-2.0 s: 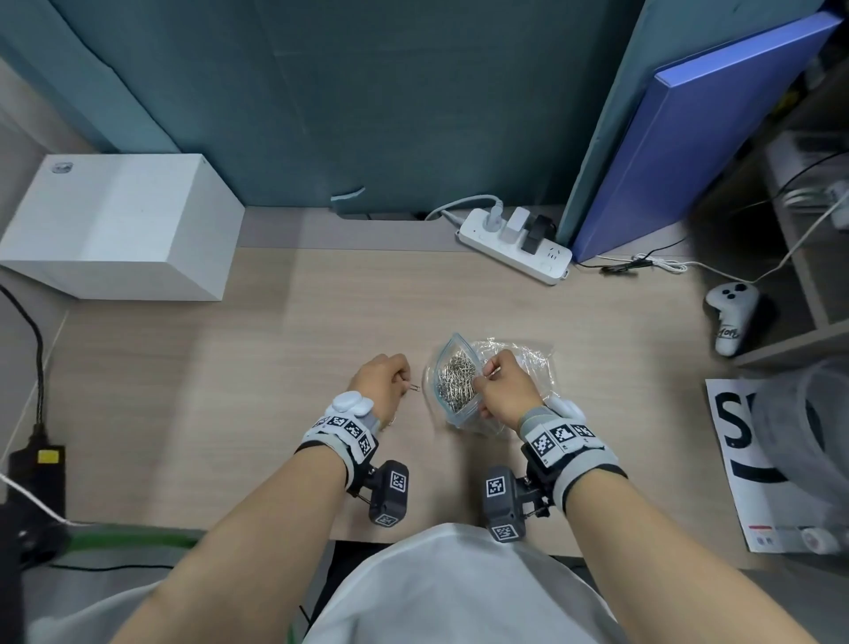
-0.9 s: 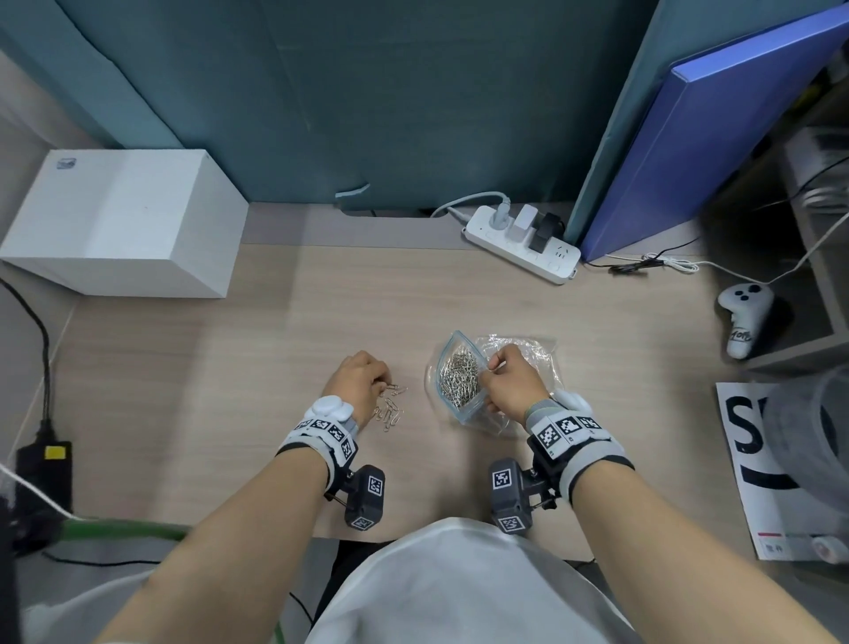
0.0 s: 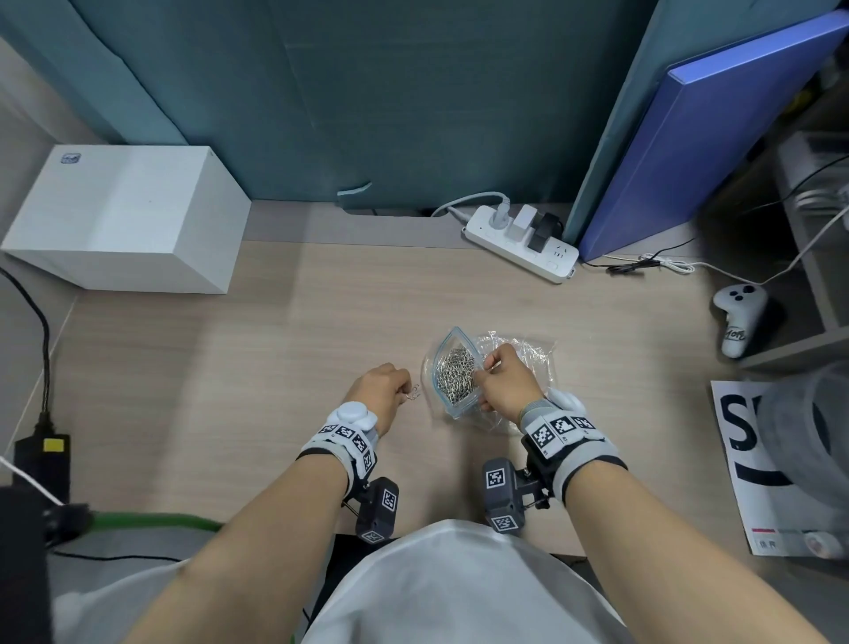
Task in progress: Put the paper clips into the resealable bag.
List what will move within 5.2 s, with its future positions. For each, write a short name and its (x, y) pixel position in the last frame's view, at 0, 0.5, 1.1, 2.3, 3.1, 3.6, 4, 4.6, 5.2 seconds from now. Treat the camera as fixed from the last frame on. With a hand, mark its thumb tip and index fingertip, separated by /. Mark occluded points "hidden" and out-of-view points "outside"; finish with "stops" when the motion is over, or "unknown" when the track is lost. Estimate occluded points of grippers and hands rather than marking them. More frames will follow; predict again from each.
bunch of silver paper clips: (411, 393) (443, 367) (400, 397) (406, 404) (385, 408) (380, 413) (391, 411) hidden hidden
left hand: (400, 398)/(405, 393) (439, 371)/(442, 369) (394, 384)/(403, 383) (394, 398)/(395, 395) (374, 396)/(380, 398) (390, 426)/(380, 413) (389, 408)/(384, 405) (419, 383)/(422, 378) (413, 494)/(393, 432)
right hand: (478, 374)/(485, 368) (479, 375)/(484, 370) (480, 380)/(487, 374) (479, 385)/(484, 378) (478, 390)/(484, 386) (467, 388)/(472, 383) stops

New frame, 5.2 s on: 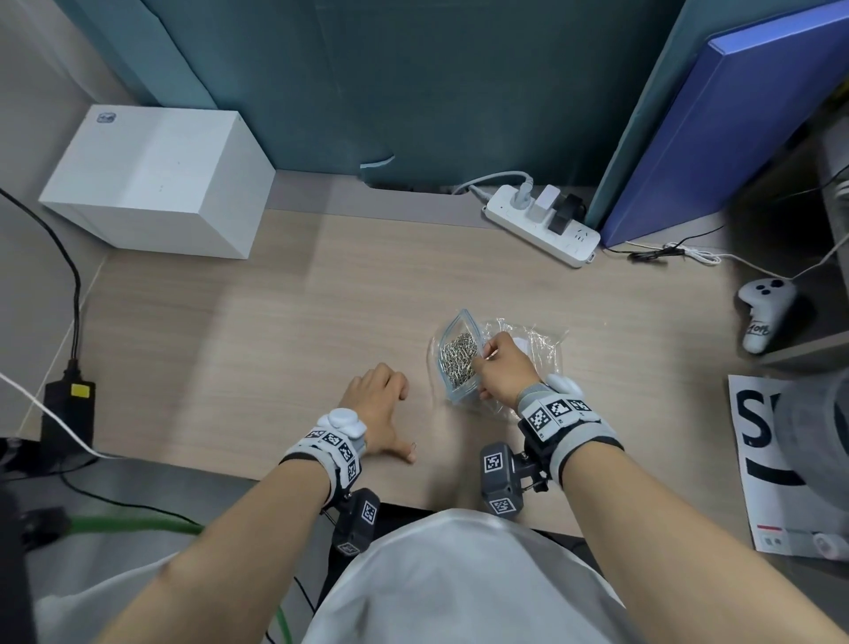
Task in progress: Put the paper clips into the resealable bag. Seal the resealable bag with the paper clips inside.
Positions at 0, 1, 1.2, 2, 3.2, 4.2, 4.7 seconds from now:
clear resealable bag: (491, 359) (491, 359) (491, 359) (491, 375) (403, 399) (386, 370) (439, 362)
bunch of silver paper clips: hidden (395, 390) (400, 392) (457, 382) hidden (364, 402) (428, 392)
left hand: (416, 462)/(400, 402) (389, 388)/(384, 385) (391, 390)/(386, 382) (436, 365)/(460, 351) (343, 388)/(360, 381) (336, 315)/(331, 318) (387, 322)/(383, 305)
right hand: (477, 359)/(482, 357) (481, 363)/(486, 359) (480, 364)/(485, 360) (488, 378)/(483, 377) (459, 420)/(451, 418) (468, 364)/(457, 371) (502, 346)/(499, 303)

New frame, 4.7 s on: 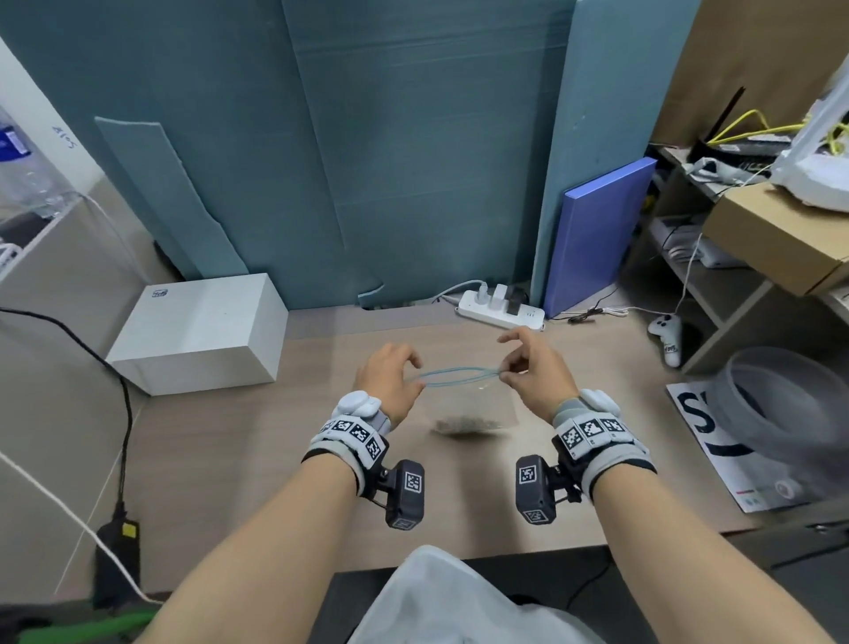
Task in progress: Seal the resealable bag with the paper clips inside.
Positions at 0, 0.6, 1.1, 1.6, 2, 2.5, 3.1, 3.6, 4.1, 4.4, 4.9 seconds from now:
clear resealable bag: (468, 401) (499, 398) (500, 391) (498, 393) (499, 396) (504, 401) (506, 401) (497, 403) (492, 404) stops
bunch of silver paper clips: (466, 426) (501, 420) (504, 413) (503, 416) (502, 418) (511, 424) (512, 425) (502, 426) (496, 425) stops
left hand: (424, 383)/(419, 370) (500, 368)/(495, 368) (499, 358)/(494, 364) (495, 361)/(491, 362) (506, 367)/(500, 367) (501, 367)/(496, 367) (501, 371)/(494, 374) (490, 373)/(483, 377) (486, 370)/(480, 375) (478, 369)/(474, 369) (480, 374)/(471, 373)
right hand: (508, 379)/(499, 349) (513, 380)/(514, 354) (513, 381)/(515, 372) (508, 363)/(513, 364) (507, 367)/(512, 368) (510, 369)/(518, 369) (507, 373)/(515, 371) (497, 372)/(500, 371) (490, 371)/(490, 373) (488, 371)/(492, 370) (485, 375)/(487, 377)

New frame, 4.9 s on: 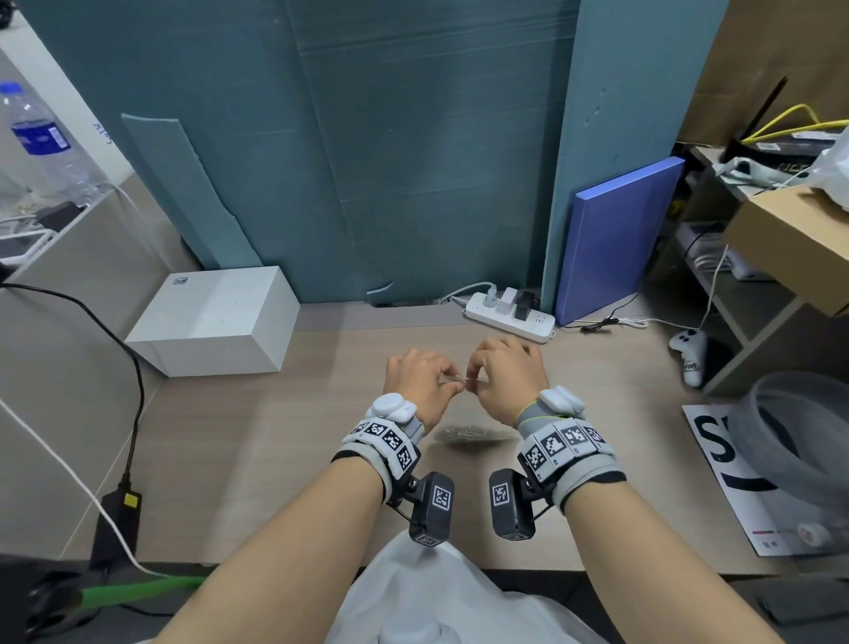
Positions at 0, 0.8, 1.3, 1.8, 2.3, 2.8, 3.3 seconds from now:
clear resealable bag: (470, 412) (467, 415) (463, 406) (461, 385) (462, 373) (458, 378) (461, 395)
bunch of silver paper clips: (471, 434) (469, 435) (465, 427) (457, 413) (460, 403) (454, 406) (456, 426)
left hand: (463, 379)/(455, 377) (447, 383)/(442, 388) (424, 379)/(419, 383) (417, 355)/(413, 359) (435, 377)/(420, 381) (415, 396)/(409, 403) (410, 435)/(415, 437)
right hand: (470, 381)/(471, 383) (449, 383)/(456, 383) (467, 380)/(481, 379) (487, 351)/(500, 353) (491, 382)/(502, 378) (488, 396)/(499, 397) (505, 445)/(498, 438)

